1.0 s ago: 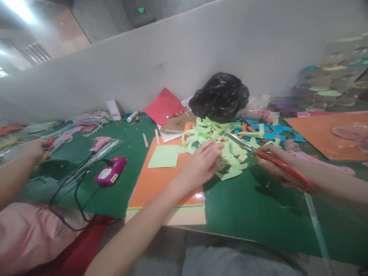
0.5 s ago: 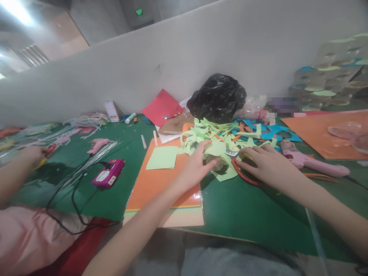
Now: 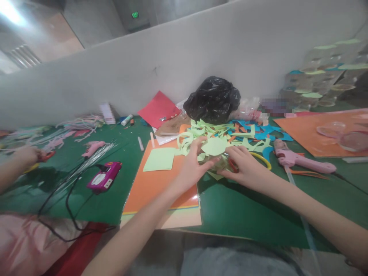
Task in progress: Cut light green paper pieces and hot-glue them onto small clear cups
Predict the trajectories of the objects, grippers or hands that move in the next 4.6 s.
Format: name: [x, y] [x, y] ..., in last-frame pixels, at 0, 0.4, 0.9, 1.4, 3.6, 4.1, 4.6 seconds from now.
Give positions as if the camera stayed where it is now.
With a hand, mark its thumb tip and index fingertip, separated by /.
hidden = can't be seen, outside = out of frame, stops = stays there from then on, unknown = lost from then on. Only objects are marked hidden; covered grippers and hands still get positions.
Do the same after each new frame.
small clear cup with light green paper top: [215, 153] [218, 155] [249, 124] [332, 73] [325, 78] [325, 78] hidden
left hand: [218, 159]/[208, 140] [222, 161]/[212, 141] [211, 155]/[206, 142] [213, 166]/[216, 156] unknown
right hand: [218, 169]/[217, 156] [217, 168]/[219, 165] [241, 140]/[244, 136] [308, 87]/[313, 95] [336, 97]/[332, 99] [266, 153]/[261, 166] [245, 165]/[238, 165]

